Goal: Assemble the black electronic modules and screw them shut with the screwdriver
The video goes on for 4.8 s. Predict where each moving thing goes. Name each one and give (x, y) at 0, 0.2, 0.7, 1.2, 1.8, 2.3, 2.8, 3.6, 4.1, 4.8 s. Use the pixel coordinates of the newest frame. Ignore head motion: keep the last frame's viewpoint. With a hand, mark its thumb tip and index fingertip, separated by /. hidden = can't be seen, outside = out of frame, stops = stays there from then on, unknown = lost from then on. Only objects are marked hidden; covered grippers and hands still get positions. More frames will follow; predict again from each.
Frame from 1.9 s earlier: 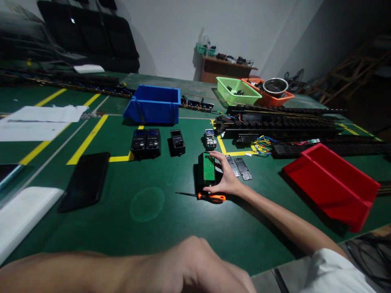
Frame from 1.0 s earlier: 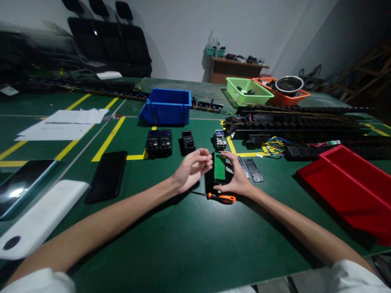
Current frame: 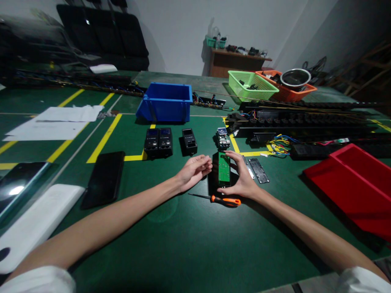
black module with green circuit board: (224, 169) (224, 169) (217, 167) (212, 163) (212, 164) (214, 166) stops
black module cover plate: (249, 169) (249, 169) (249, 169) (242, 166) (236, 163) (235, 163) (236, 162) (225, 162) (218, 162) (217, 161)
left hand: (210, 158)/(209, 162) (210, 158)/(206, 163) (210, 156)/(216, 153) (215, 165)/(214, 155) (212, 162)/(212, 154) (215, 168)/(211, 150) (218, 171)/(211, 151) (218, 170)/(213, 156) (219, 171)/(217, 157) (219, 170)/(217, 157)
right hand: (219, 190)/(225, 156) (219, 190)/(226, 155) (211, 191)/(220, 150) (239, 172)/(245, 162) (243, 168)/(240, 165) (238, 164)/(238, 157) (235, 169)/(236, 157) (224, 169)/(225, 155) (223, 171)/(220, 164) (223, 171)/(219, 164)

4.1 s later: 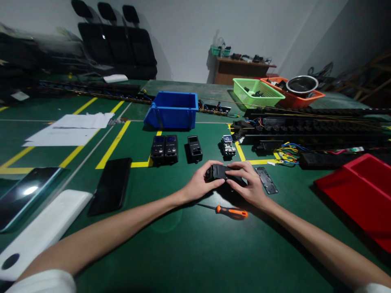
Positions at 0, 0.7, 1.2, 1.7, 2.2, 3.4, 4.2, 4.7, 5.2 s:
orange-handled screwdriver: (228, 212) (228, 212) (228, 212) (228, 212) (225, 210) (263, 187) (261, 195) (261, 196) (262, 189)
right hand: (229, 181)/(226, 174) (230, 181)/(225, 174) (229, 180)/(226, 178) (229, 181)/(225, 181) (229, 213)/(229, 201) (261, 191)/(263, 186) (258, 199)/(264, 192) (257, 200)/(263, 192) (259, 192)/(265, 186)

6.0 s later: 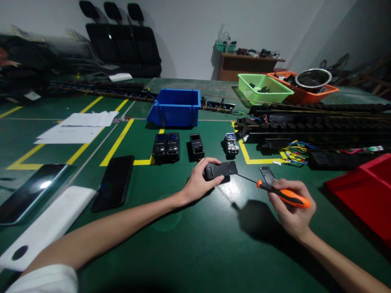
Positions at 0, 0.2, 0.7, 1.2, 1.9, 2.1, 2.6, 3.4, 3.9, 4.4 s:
orange-handled screwdriver: (275, 190) (270, 195) (268, 195) (268, 196) (268, 201) (268, 201) (265, 203) (265, 204) (266, 208) (269, 208)
right hand: (270, 195)/(276, 189) (266, 197)/(272, 191) (263, 198)/(268, 192) (263, 199)/(268, 193) (263, 203)/(267, 198) (262, 203)/(267, 198) (259, 205)/(263, 199) (258, 205)/(258, 200) (257, 208)/(259, 202) (259, 207)/(263, 204)

